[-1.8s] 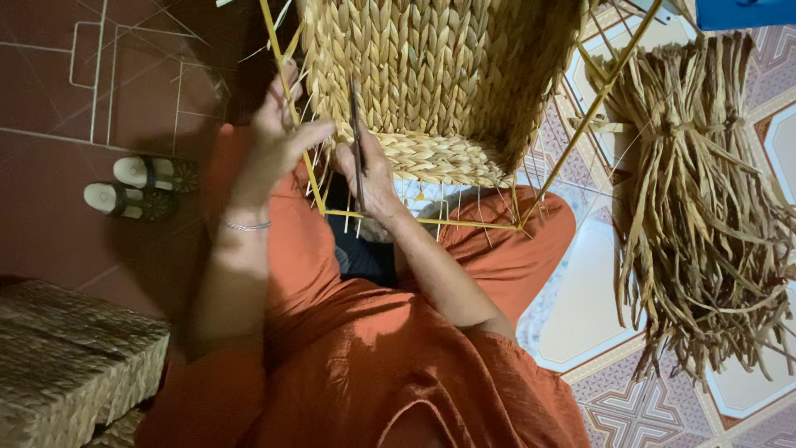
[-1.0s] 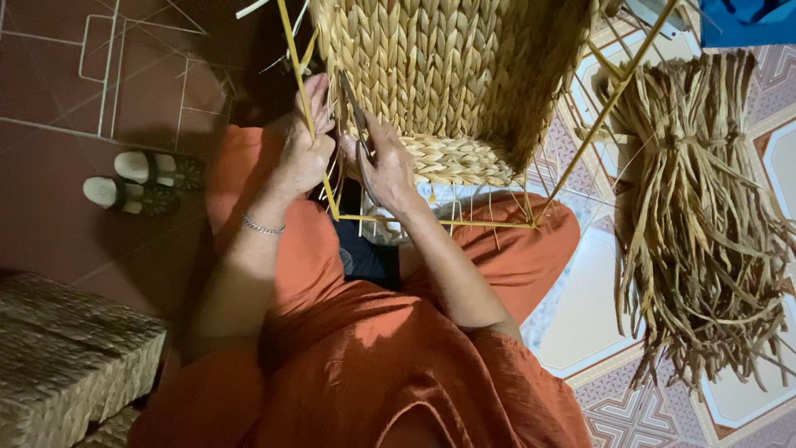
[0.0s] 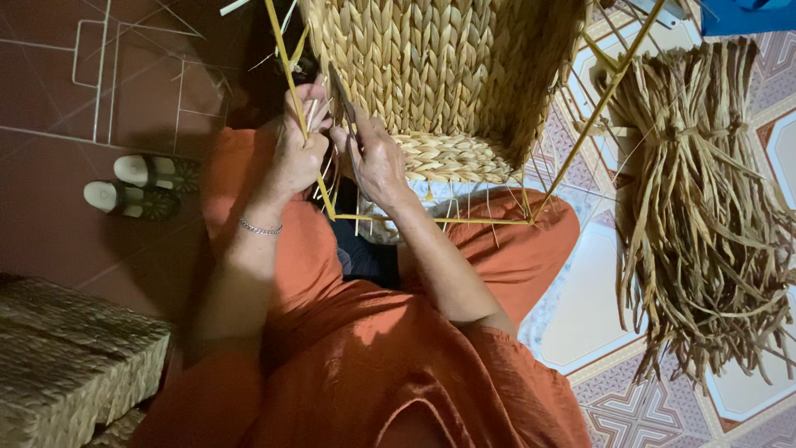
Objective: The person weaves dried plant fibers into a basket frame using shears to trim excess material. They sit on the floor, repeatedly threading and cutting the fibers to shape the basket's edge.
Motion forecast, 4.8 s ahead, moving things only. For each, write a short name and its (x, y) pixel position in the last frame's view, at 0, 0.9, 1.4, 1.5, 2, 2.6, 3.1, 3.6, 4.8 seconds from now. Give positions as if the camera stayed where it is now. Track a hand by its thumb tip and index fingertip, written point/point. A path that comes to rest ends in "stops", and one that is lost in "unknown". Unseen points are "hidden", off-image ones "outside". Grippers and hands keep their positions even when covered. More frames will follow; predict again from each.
black metal shears: (348, 115) (357, 127) (349, 125) (375, 128) (392, 92) (361, 134) (349, 132) (346, 134) (358, 147)
left hand: (317, 136)/(319, 90) (318, 136)/(321, 94) (317, 134)/(319, 95) (316, 137)/(318, 94) (310, 141)/(305, 83) (310, 150)/(295, 74) (313, 154)/(304, 78) (314, 158)/(302, 85) (315, 148)/(313, 81)
right hand: (338, 132)/(353, 102) (341, 141)/(356, 106) (337, 138)/(347, 121) (371, 119)/(357, 120) (380, 87)/(370, 99) (343, 132)/(353, 117) (331, 138)/(344, 118) (332, 141)/(344, 140) (344, 154)/(354, 127)

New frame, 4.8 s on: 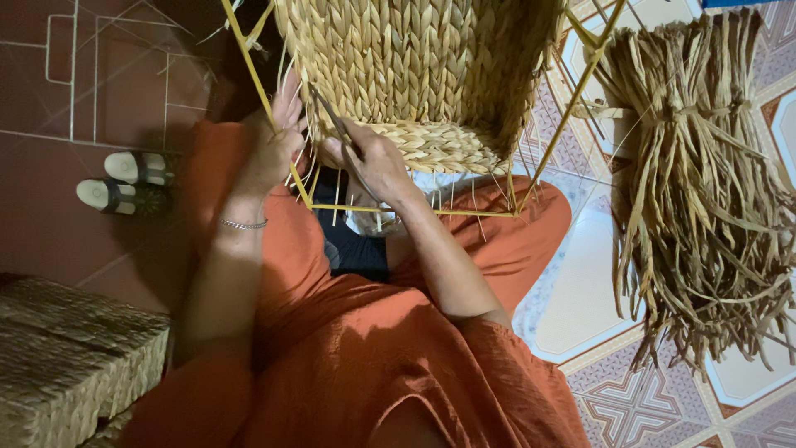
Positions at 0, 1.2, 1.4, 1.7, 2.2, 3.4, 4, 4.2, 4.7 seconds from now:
woven basket with yellow frame: (417, 75) (418, 73) (418, 73) (423, 71) (424, 70) (418, 64) (411, 44) (416, 39) (423, 2)
black metal shears: (343, 134) (332, 137) (332, 135) (339, 137) (344, 134) (363, 108) (344, 126) (341, 127) (354, 116)
left hand: (299, 137)/(293, 67) (308, 139)/(302, 67) (308, 139)/(301, 66) (313, 140)/(303, 69) (312, 141)/(303, 66) (307, 143)/(300, 71) (277, 138)/(207, 43) (225, 44)/outside outside
right hand: (328, 142)/(338, 114) (317, 133)/(321, 127) (318, 132)/(319, 125) (324, 137)/(329, 126) (332, 134)/(332, 135) (351, 104)/(346, 114) (332, 125)/(340, 107) (327, 124)/(333, 109) (338, 112)/(338, 107)

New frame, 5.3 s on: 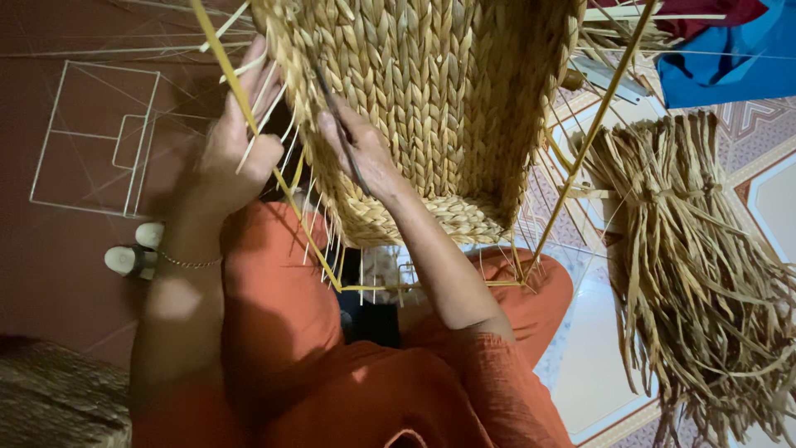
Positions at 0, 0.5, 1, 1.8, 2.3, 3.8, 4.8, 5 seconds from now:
woven basket with yellow frame: (423, 112) (418, 108) (417, 108) (417, 111) (415, 107) (416, 120) (404, 132) (397, 124)
black metal shears: (338, 122) (324, 121) (317, 100) (320, 101) (323, 105) (407, 109) (616, 206) (606, 166)
left hand: (267, 149)/(256, 46) (261, 155)/(254, 60) (260, 161)/(260, 64) (257, 165)/(259, 74) (259, 165)/(259, 71) (260, 152)/(255, 55) (257, 139)/(248, 32) (262, 133)/(240, 25)
right hand: (320, 117)/(326, 91) (311, 125)/(312, 101) (305, 105)/(303, 89) (303, 110)/(314, 72) (309, 109)/(309, 95) (391, 114)/(387, 120) (578, 185)/(610, 177) (564, 159)/(609, 147)

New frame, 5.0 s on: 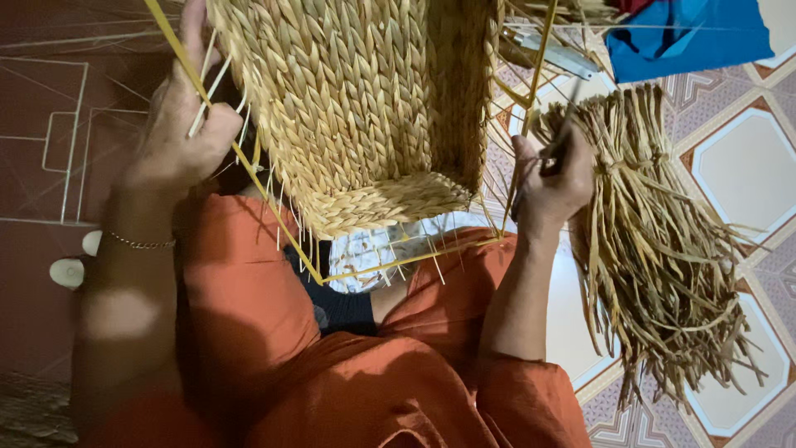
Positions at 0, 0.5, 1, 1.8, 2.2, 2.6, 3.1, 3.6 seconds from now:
woven basket with yellow frame: (361, 106) (366, 96) (367, 106) (414, 129) (412, 142) (408, 153) (402, 171) (382, 171)
black metal shears: (560, 139) (534, 123) (532, 116) (550, 156) (551, 164) (628, 232) (564, 297) (529, 302)
left hand: (220, 116)/(189, 1) (221, 38)/outside (304, 210)/(265, 160) (304, 83)/(318, 36) (250, 99)/(242, 72) (286, 181)/(268, 126) (305, 182)/(264, 135) (455, 262)/(435, 254)
right hand: (522, 135)/(561, 121) (512, 115)/(527, 113) (518, 106)/(531, 100) (523, 161)/(533, 154) (525, 160)/(537, 156) (641, 214)/(620, 213) (545, 298)/(559, 291) (520, 311)/(538, 293)

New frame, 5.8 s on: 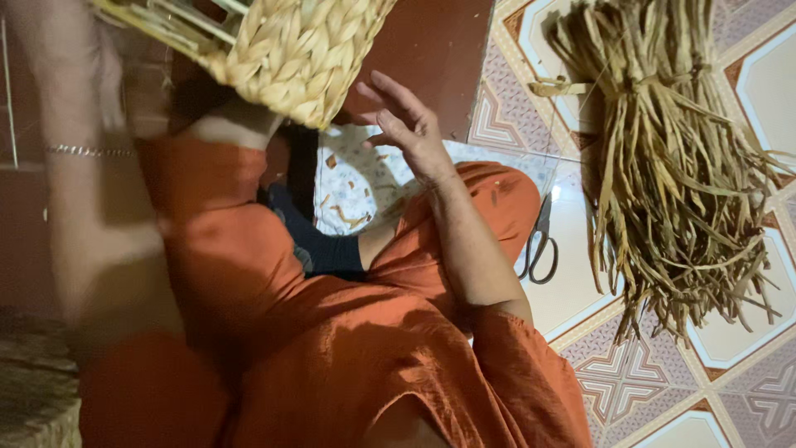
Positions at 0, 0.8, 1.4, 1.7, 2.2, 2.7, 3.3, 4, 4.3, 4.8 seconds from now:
woven basket with yellow frame: (280, 37) (353, 25) (373, 8) (368, 8) outside outside (366, 40) (350, 45) (340, 34) (334, 16)
left hand: outside (282, 79)/(282, 58) (404, 56)/(415, 21) (416, 97)/(441, 55) (372, 131)/(409, 113) (369, 25)/(371, 28) outside outside outside outside
right hand: (381, 114)/(377, 71) (421, 90)/(411, 72) (467, 89)/(433, 71) (474, 98)/(441, 76) (493, 87)/(455, 55) (477, 84)/(424, 49) (483, 93)/(440, 66) (484, 100)/(459, 77) (430, 117)/(419, 66) (352, 147)/(376, 88)

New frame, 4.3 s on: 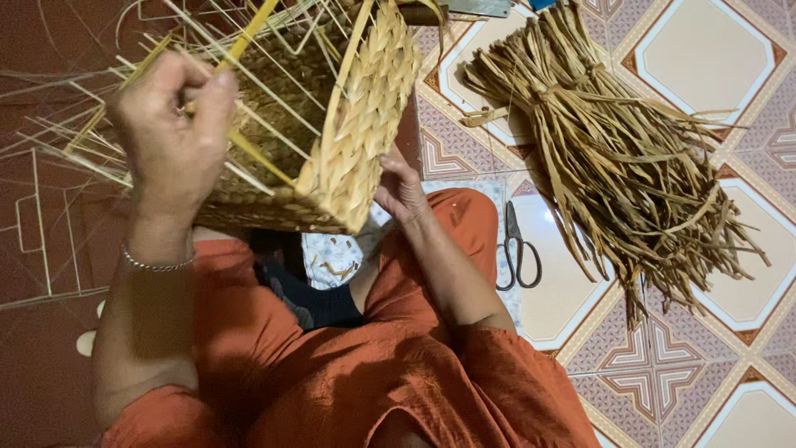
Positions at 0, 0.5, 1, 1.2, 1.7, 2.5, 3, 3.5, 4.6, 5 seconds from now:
woven basket with yellow frame: (292, 118) (277, 108) (240, 123) (233, 148) (244, 161) (244, 173) (249, 184) (231, 183) (192, 182) (185, 198)
left hand: (216, 77)/(220, 97) (78, 80)/(97, 114) (19, 101)/(37, 124) (8, 105)/(26, 125) (26, 93)/(41, 106) (47, 127)/(60, 126) (87, 160)/(90, 146) (301, 233)/(277, 214) (263, 257)/(238, 235) (307, 265)/(287, 245)
right hand: (383, 162)/(367, 127) (321, 201)/(332, 151) (298, 218)/(302, 188) (297, 249)/(298, 227) (355, 232)/(318, 237) (426, 210)/(420, 190) (380, 243)/(388, 224) (368, 231)/(376, 201) (306, 250)/(293, 227) (317, 236)/(307, 218)

